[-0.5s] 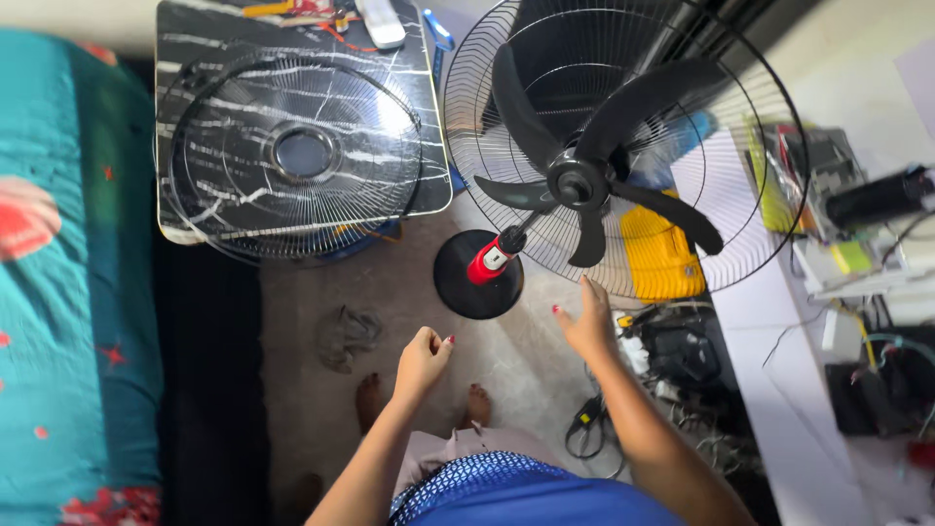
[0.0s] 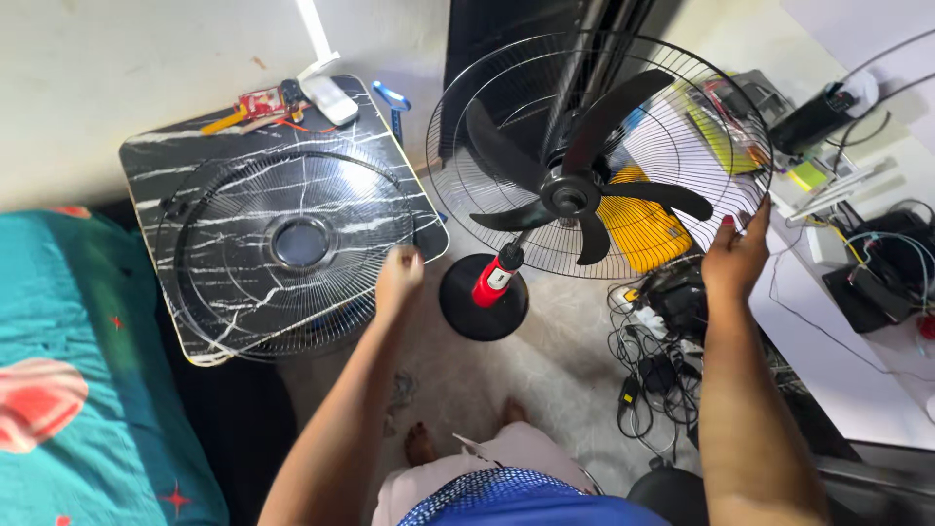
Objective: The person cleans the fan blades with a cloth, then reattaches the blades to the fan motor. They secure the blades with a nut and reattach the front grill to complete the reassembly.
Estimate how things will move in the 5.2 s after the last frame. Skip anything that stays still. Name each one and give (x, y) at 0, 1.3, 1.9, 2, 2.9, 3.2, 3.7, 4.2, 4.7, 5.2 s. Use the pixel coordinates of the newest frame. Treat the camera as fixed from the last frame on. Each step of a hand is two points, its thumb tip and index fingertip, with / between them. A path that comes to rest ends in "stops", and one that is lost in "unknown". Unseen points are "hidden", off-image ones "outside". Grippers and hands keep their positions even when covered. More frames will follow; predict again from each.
round black wire front fan grill: (299, 244) (299, 244) (299, 244) (299, 244) (295, 244) (295, 243) (302, 242) (302, 243) (272, 232) (230, 227)
left hand: (417, 257)/(412, 253) (355, 378)/(355, 374) (274, 410)/(280, 407) (279, 401)/(285, 399) (264, 366)/(258, 364) (273, 365)/(266, 363) (289, 354)/(283, 348) (290, 354)/(283, 351) (236, 349)/(227, 349) (214, 280)/(214, 276)
right hand: (731, 225)/(772, 199) (543, 281)/(555, 279) (386, 270)/(391, 276) (381, 269)/(378, 280) (400, 287)/(400, 275) (397, 289)/(396, 275) (402, 294)/(402, 280) (405, 290)/(406, 277) (378, 253)/(380, 232) (198, 213)/(183, 198)

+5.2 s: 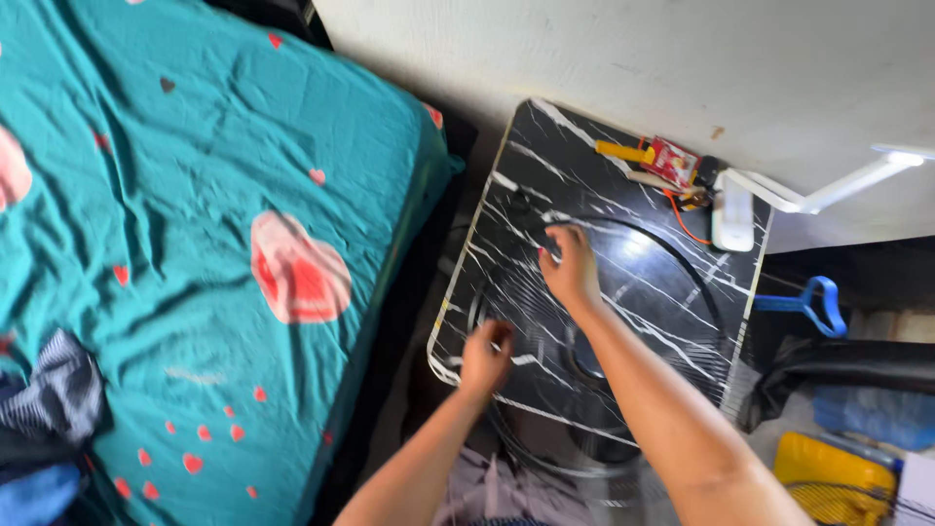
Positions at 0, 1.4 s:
small black plastic fan nut: (519, 203) (623, 453)
left hand: (509, 334)/(510, 328) (607, 455)/(629, 442)
right hand: (544, 251)/(550, 231) (633, 460)/(636, 441)

